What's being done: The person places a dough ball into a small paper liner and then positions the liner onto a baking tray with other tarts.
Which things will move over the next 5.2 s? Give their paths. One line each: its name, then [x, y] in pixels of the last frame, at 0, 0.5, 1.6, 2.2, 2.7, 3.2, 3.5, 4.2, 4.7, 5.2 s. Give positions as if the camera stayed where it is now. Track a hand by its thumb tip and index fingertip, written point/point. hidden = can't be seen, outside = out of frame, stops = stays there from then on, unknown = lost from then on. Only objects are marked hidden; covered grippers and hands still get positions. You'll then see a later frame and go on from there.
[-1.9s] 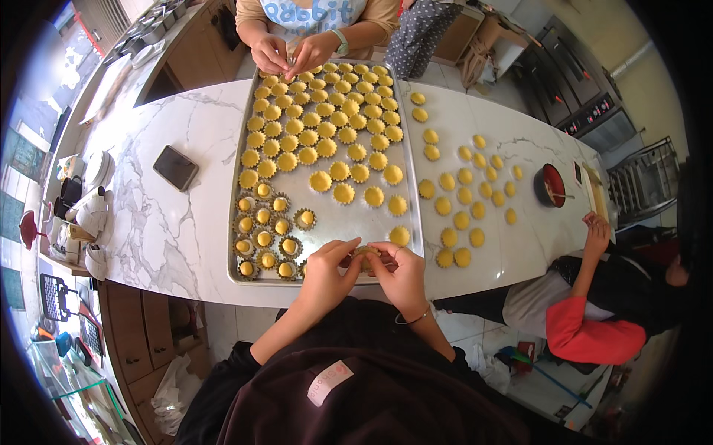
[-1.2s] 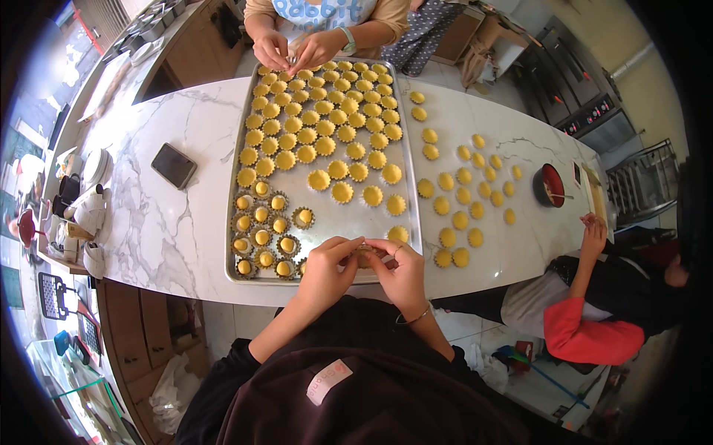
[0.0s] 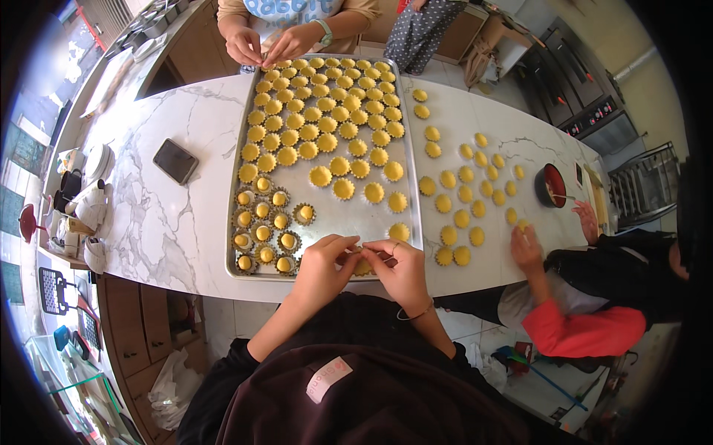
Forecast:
fluted tart mold lined with dough: [362, 263] [363, 260] [365, 263] [274, 277] [271, 292] [277, 273] [252, 269] stops
fluted tart mold with dough ball: [305, 212] [305, 212] [305, 212] [305, 212] [316, 218] [490, 267] [484, 268] hidden hidden hidden
fluted tart mold with dough ball: [289, 240] [289, 240] [289, 240] [289, 240] [289, 240] [289, 240] [289, 240] [292, 240] [304, 235] [311, 238]
left hand: [356, 256]/[357, 243] [355, 256]/[356, 243] [361, 258]/[361, 242] [268, 273]/[266, 270] [265, 288]/[262, 284] [268, 270]/[265, 266] [245, 266]/[245, 263] stops
right hand: [364, 255]/[365, 243] [367, 250]/[369, 240] [367, 255]/[364, 243] [317, 237]/[309, 207] [324, 228]/[315, 202] [477, 266]/[497, 256] [363, 268]/[364, 238] [309, 267]/[293, 237] [315, 260]/[301, 228] [315, 254]/[303, 230]

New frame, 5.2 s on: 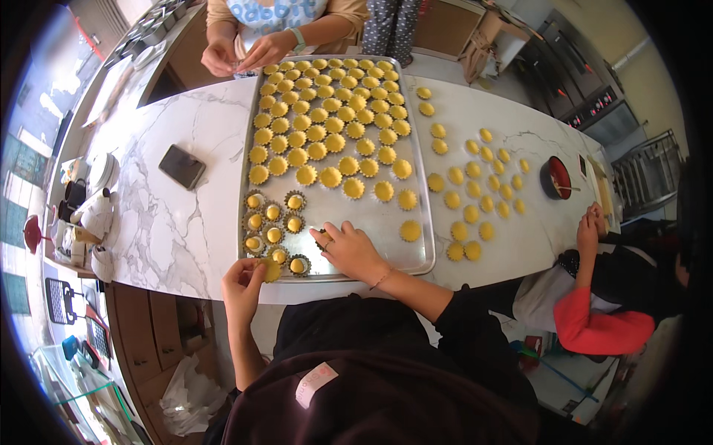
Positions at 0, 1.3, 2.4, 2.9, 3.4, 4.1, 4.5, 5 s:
fluted tart mold lined with dough: [269, 270] [370, 258] [400, 248] [399, 248] [402, 244] [398, 239] [400, 241] [401, 246]
fluted tart mold with dough ball: [323, 238] hidden [513, 238] stops
left hand: [260, 266]/[258, 263] [367, 252]/[364, 250] [396, 247]/[396, 233] [393, 243]/[395, 231] [395, 246]/[395, 230] [393, 243]/[396, 222] stops
right hand: [326, 254]/[314, 230] [476, 242]/[487, 225] [404, 246]/[404, 235] [403, 241]/[403, 231] stops

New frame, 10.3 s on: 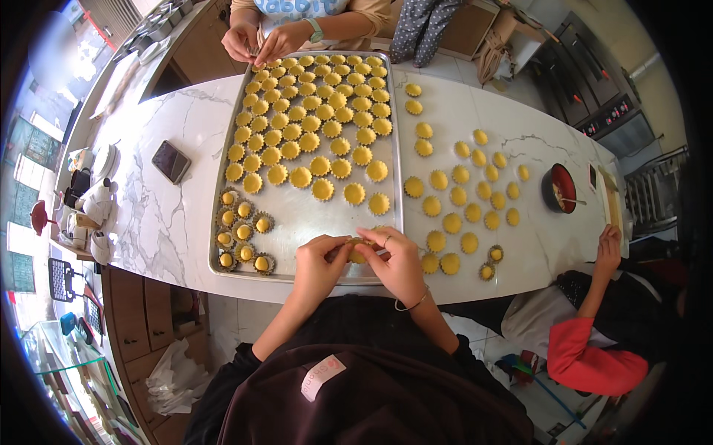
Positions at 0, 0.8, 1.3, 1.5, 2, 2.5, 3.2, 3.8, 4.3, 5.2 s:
fluted tart mold lined with dough: [358, 250] [361, 256] [357, 254] [360, 252] [356, 248] [357, 253] [357, 262] [349, 259] [345, 261] [348, 232]
left hand: [347, 246]/[347, 238] [351, 253]/[354, 239] [350, 252]/[350, 236] [352, 250]/[352, 237] [350, 251]/[350, 239] [348, 252]/[350, 237] [351, 260]/[351, 250] [345, 253]/[343, 251] [315, 243]/[327, 240] [248, 256]/[243, 243]
right hand: [362, 246]/[362, 229] [362, 247]/[362, 239] [362, 245]/[363, 235] [364, 248]/[365, 239] [367, 243]/[361, 231] [358, 253]/[357, 234] [356, 251]/[357, 243] [360, 245]/[350, 243] [356, 248]/[349, 245] [343, 252]/[346, 231]

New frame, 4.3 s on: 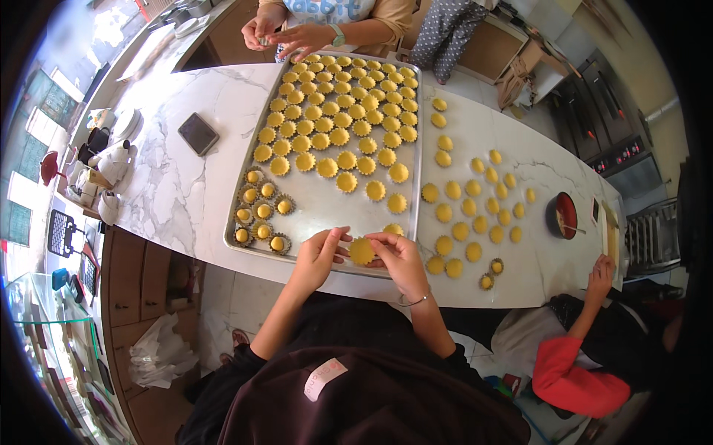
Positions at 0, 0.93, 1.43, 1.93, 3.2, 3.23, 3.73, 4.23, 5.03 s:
fluted tart mold lined with dough: [361, 251] [365, 226] [364, 228] [370, 224] [368, 218] stops
fluted tart mold with dough ball: [278, 244] [278, 244] [278, 244] [280, 242] [326, 258] [329, 260] [356, 260] [359, 250] [362, 248]
left hand: [335, 230]/[345, 230] [266, 234]/[263, 221] [269, 226]/[267, 214] [277, 241]/[274, 222] [324, 261]/[323, 253] [327, 261]/[326, 255] [352, 260]/[352, 253] [353, 252]/[353, 246] [361, 253]/[360, 243]
right hand: [372, 241]/[365, 238] [356, 244]/[363, 225] [359, 241]/[363, 227] [365, 238]/[367, 224] [328, 263]/[328, 247] [331, 265]/[331, 248] [358, 262]/[354, 249] [361, 254]/[358, 242] [366, 244]/[365, 236]

